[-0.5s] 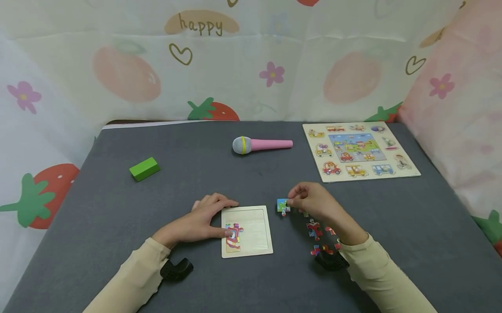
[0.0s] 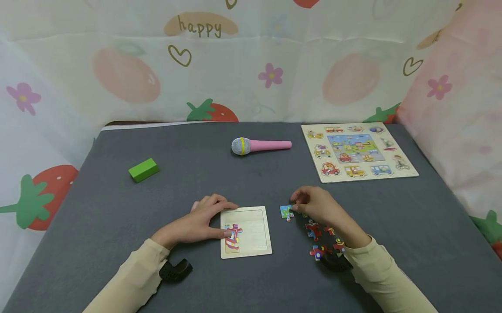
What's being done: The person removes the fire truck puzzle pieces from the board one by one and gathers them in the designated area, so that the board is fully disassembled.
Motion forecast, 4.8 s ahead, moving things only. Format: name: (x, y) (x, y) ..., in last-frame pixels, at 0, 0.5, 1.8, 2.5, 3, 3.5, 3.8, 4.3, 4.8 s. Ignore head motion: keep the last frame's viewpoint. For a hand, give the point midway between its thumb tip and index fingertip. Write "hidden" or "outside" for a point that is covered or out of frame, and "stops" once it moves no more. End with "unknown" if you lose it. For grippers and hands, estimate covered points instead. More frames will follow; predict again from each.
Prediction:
red truck cab puzzle piece: (232, 230) (232, 230) (232, 230) (232, 230) (232, 231) (232, 231) (231, 231) (231, 230) (244, 223)
right hand: (286, 203) (286, 209) (299, 188) (240, 226) (236, 228) (235, 224) (235, 220) (235, 220) (249, 214)

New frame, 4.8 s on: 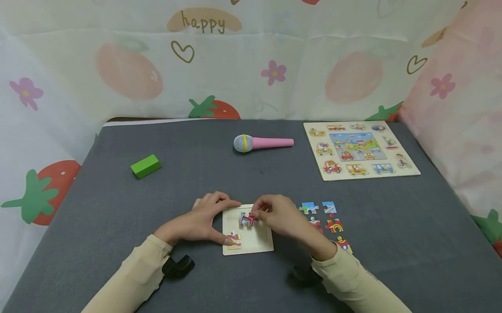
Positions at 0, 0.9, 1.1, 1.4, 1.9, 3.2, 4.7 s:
red truck cab puzzle piece: (246, 220) (293, 231) stops
red and yellow corner puzzle piece: (234, 242) (234, 242) (234, 242) (234, 242) (234, 242) (234, 240) (302, 252)
right hand: (251, 212) (291, 221) (291, 227) (292, 226) (294, 211) (234, 236) (298, 239)

